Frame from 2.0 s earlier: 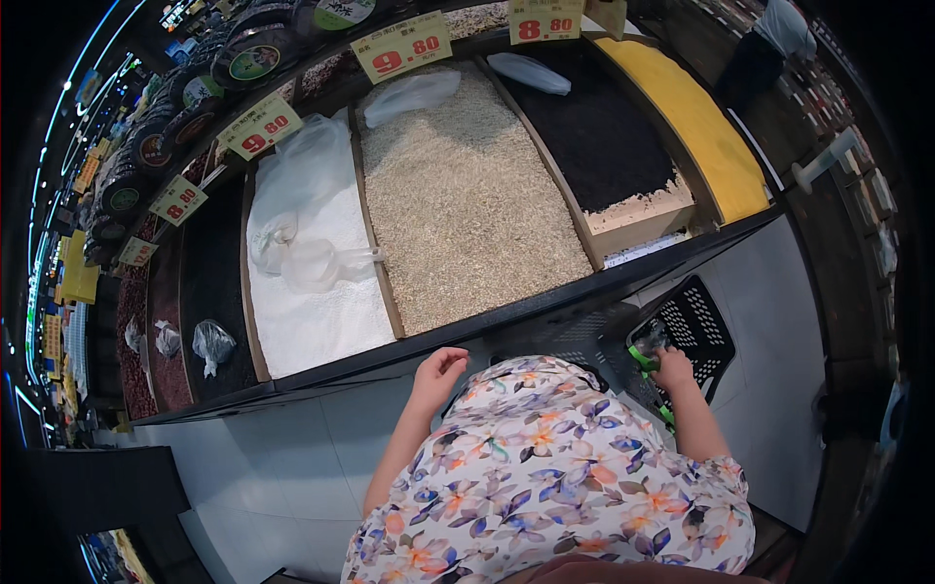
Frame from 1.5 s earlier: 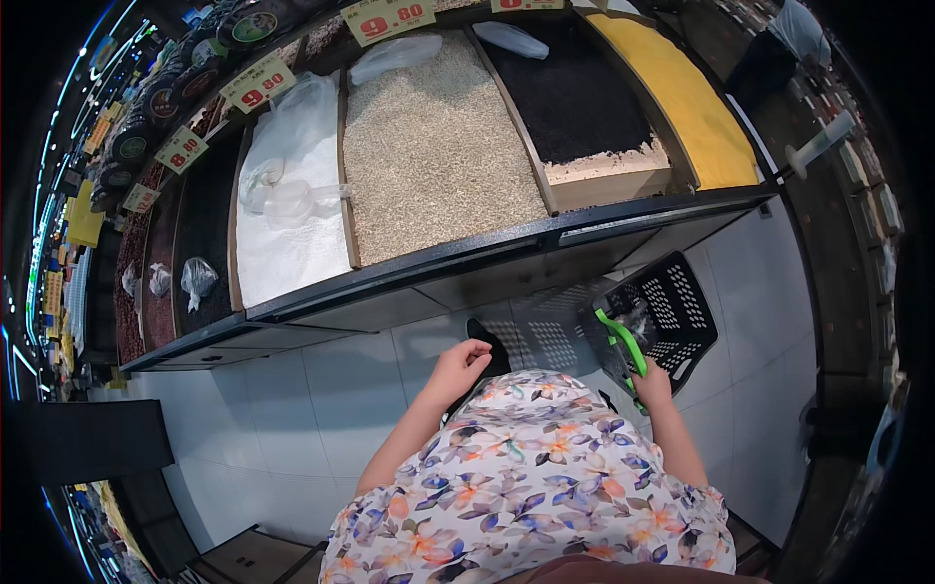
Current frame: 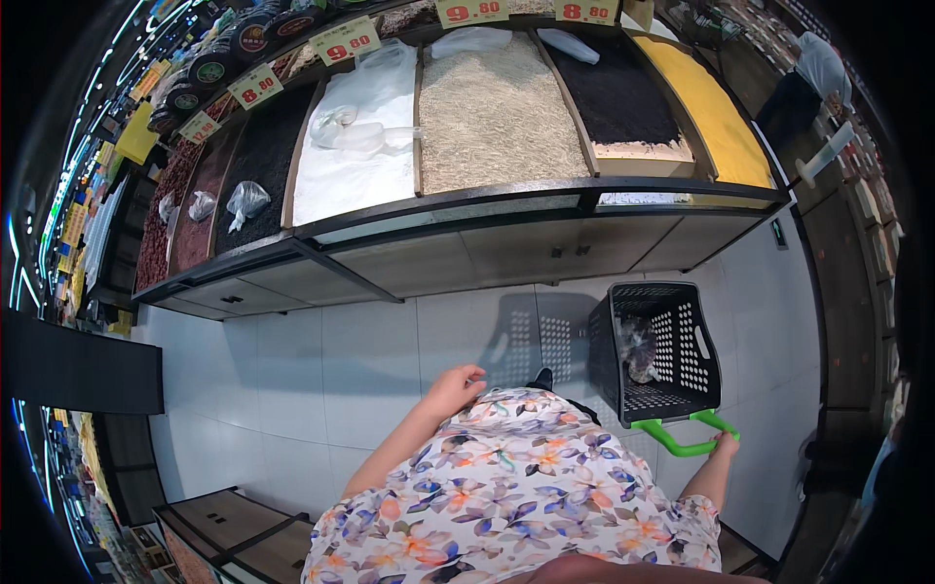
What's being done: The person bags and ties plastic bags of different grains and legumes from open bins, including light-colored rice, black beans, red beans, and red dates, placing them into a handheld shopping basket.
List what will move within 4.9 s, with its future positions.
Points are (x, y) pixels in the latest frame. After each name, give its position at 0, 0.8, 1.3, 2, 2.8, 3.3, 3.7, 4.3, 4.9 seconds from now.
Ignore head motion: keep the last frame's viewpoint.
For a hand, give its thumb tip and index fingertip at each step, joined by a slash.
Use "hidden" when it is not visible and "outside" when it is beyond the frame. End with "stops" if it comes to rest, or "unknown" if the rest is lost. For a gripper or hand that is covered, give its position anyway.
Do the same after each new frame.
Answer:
black shopping basket with green handle: (657, 353) (609, 337) (590, 347) (514, 350) (392, 347) (361, 355) (338, 349) (318, 339) (289, 340)
left hand: (484, 382)/(482, 371) (462, 399)/(460, 388) (461, 401)/(459, 389) (462, 415)/(460, 404) (461, 384)/(434, 362) (418, 360)/(406, 346) (385, 364)/(376, 353) (347, 368)/(343, 367) (311, 383)/(308, 381)
right hand: (726, 423)/(725, 424) (715, 357)/(721, 351) (704, 347)/(711, 337) (621, 302)/(629, 295) (448, 332)/(462, 307) (437, 358)/(438, 352) (576, 321)/(584, 324) (421, 269)/(415, 270) (375, 217)/(371, 216)

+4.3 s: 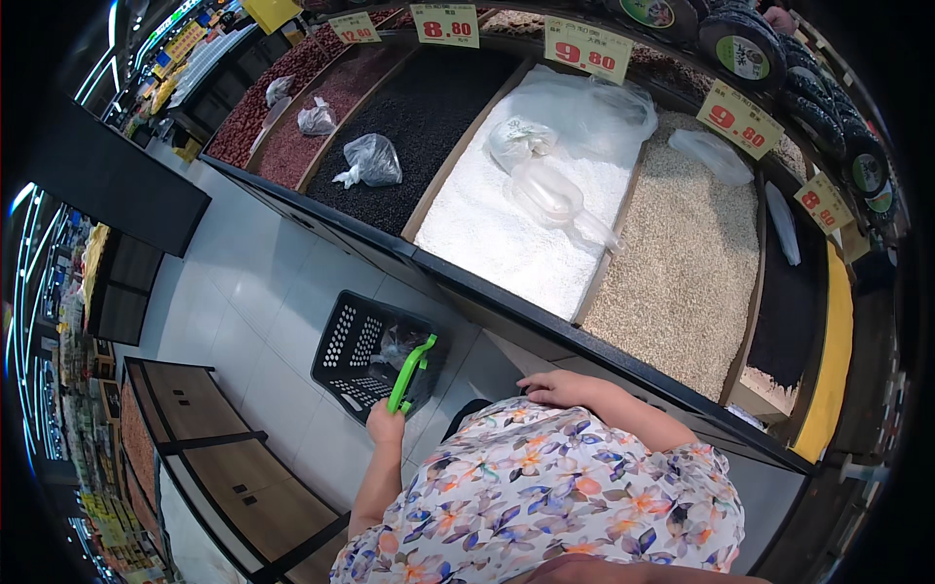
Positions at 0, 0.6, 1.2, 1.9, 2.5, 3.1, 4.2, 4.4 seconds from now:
black shopping basket with green handle: (380, 356) (350, 333) (329, 312) (332, 309) (330, 301) stops
clear plastic bag for white grains: (522, 143) (522, 143) (520, 144) (538, 160) (547, 144) (497, 238) (507, 245) (505, 248)
left hand: (397, 407)/(393, 403) (352, 392)/(348, 388) (324, 375)/(322, 371) (322, 376)/(320, 371) (322, 351)/(314, 325) (463, 213)/(470, 189) (502, 220)/(501, 210) (497, 227)/(499, 209)
right hand: (531, 395)/(522, 381) (520, 318)/(515, 304) (499, 157)/(510, 127) (542, 144)/(550, 128) (559, 131)/(565, 113) (516, 221)/(516, 204) (512, 222)/(515, 208) (513, 223)/(515, 214)

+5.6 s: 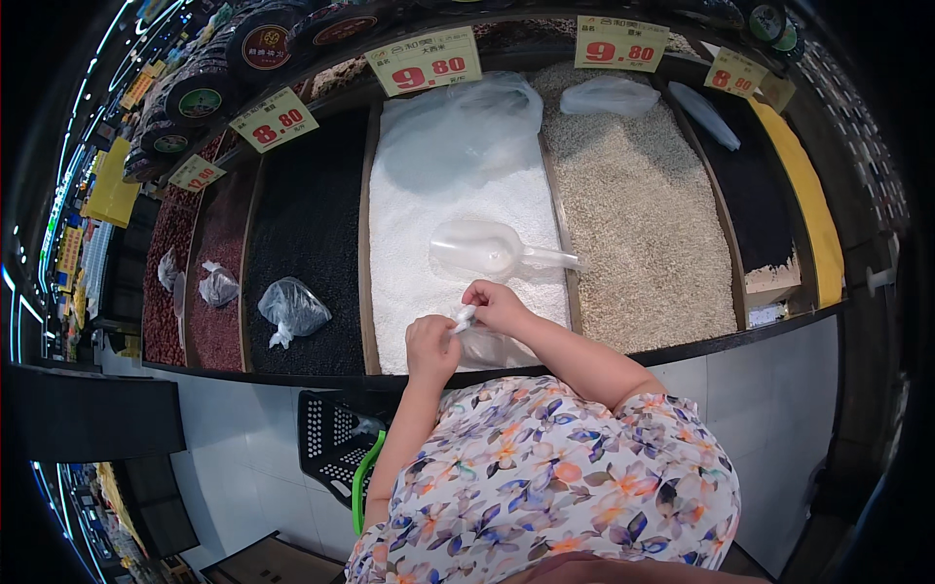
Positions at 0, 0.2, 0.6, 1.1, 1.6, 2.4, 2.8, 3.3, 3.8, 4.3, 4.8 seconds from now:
clear plastic bag for white grains: (482, 339) (480, 342) (474, 333) (471, 334) (468, 338) (453, 320) (471, 299) (454, 290) (457, 261) (440, 283) (435, 291)
clear plastic scoop: (488, 251) (488, 251) (488, 251) (483, 252) (509, 204) (487, 208) stops
left hand: (450, 333)/(451, 325) (458, 337)/(451, 329) (436, 329)/(428, 321) (442, 343)/(433, 330) (437, 346)/(431, 335) (444, 300)/(446, 272) (463, 336)/(453, 317) (390, 300)/(400, 305) (383, 291)/(394, 291) (394, 287)/(398, 281) (385, 338)/(371, 326)
right hand: (475, 312)/(465, 302) (474, 313)/(464, 305) (504, 281)/(499, 265) (545, 263)/(549, 247) (566, 221)/(564, 208) (477, 331)/(461, 307) (452, 327)/(451, 312) (495, 248)/(485, 249) (539, 203)/(537, 193) (439, 286)/(446, 273) (448, 235)/(440, 247)

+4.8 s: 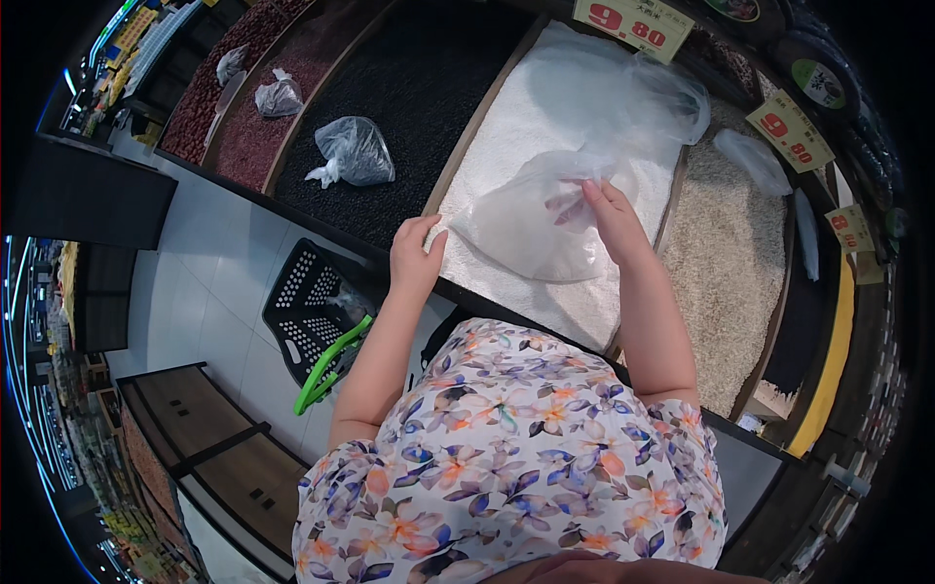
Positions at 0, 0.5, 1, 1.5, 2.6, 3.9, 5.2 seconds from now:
clear plastic bag for white grains: (533, 219) (526, 222) (548, 214) (557, 174) (554, 187) (527, 182) (528, 177)
left hand: (445, 234)/(437, 214) (464, 258)/(441, 219) (465, 229)/(455, 202) (452, 169)/(461, 164) (487, 142)/(488, 138) (516, 201)/(498, 190) (496, 196)/(494, 198)
right hand: (583, 177)/(562, 182) (534, 228)/(540, 204) (576, 160)/(553, 149) (650, 122)/(615, 86) (640, 174)/(622, 158) (542, 189)/(538, 169) (549, 179)/(550, 165)

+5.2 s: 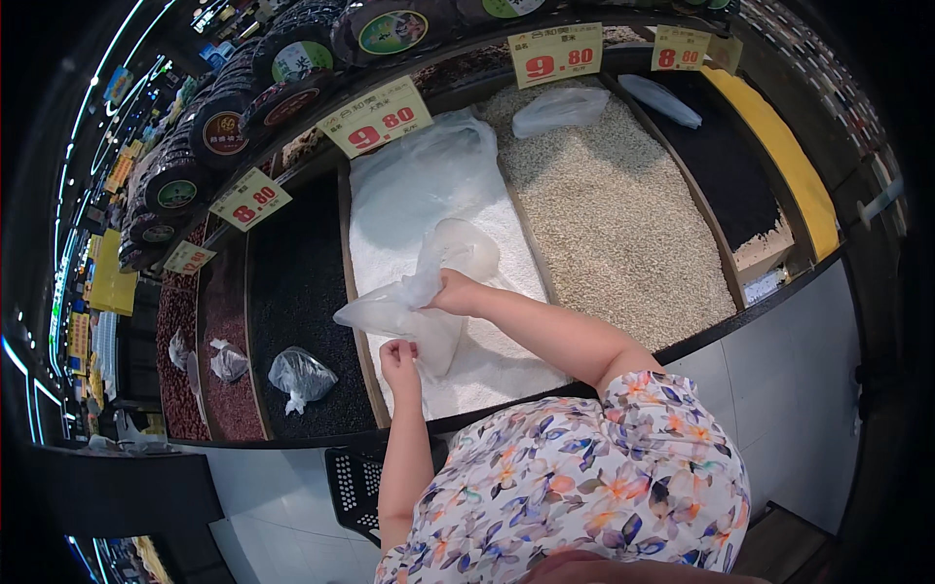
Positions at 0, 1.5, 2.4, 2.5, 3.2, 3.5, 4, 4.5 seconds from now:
clear plastic bag for white grains: (409, 310) (360, 274) (339, 294) (336, 297) (337, 336) (375, 353) (386, 380) (421, 438)
left hand: (405, 339)/(406, 340) (274, 257)/(279, 261) (248, 273)/(241, 272) (247, 279)/(240, 275) (425, 351)/(365, 324) (383, 376)/(373, 357) (416, 377)/(410, 368) (467, 430)/(460, 398)
right hand: (415, 305)/(412, 291) (434, 247)/(422, 252) (433, 243)/(413, 252) (433, 242)/(412, 251) (398, 339)/(382, 329) (424, 373)/(393, 364) (457, 348)/(408, 326) (472, 340)/(469, 331)

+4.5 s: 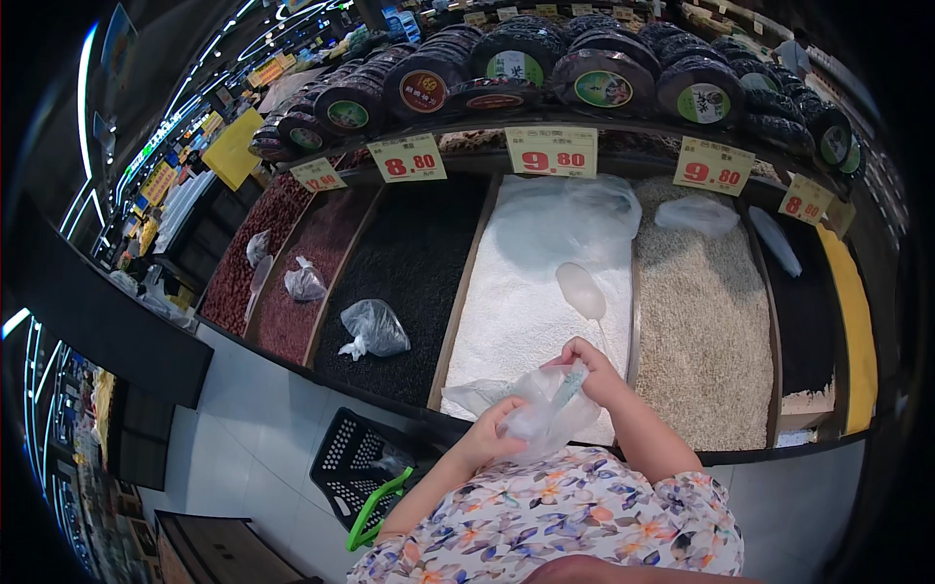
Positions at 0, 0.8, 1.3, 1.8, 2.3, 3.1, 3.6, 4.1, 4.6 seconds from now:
black shopping basket with green handle: (362, 464) (362, 464) (362, 464) (362, 464) (362, 464) (330, 460) (310, 444) (307, 434) (313, 425)
clear plastic bag for white grains: (529, 407) (541, 410) (510, 414) (506, 410) (554, 292) (510, 231) stops
tied plastic bag of black beans: (374, 328) (374, 328) (374, 328) (374, 328) (374, 328) (374, 328) (380, 323) (399, 305) (385, 329)
left hand: (526, 437)/(532, 408) (520, 441)/(522, 417) (470, 408)/(472, 400) (466, 411)/(463, 401) (417, 457)/(407, 446) (379, 500)/(379, 495) (347, 474)/(348, 474) (337, 468)/(335, 466) (328, 463)/(326, 463)
right hand: (560, 368)/(562, 359) (573, 382)/(568, 373) (567, 405)/(561, 392) (579, 387)/(575, 381) (618, 292)/(615, 284) (505, 278)/(509, 264) (382, 344)/(367, 328) (404, 285)/(403, 275) (394, 303)/(391, 295)

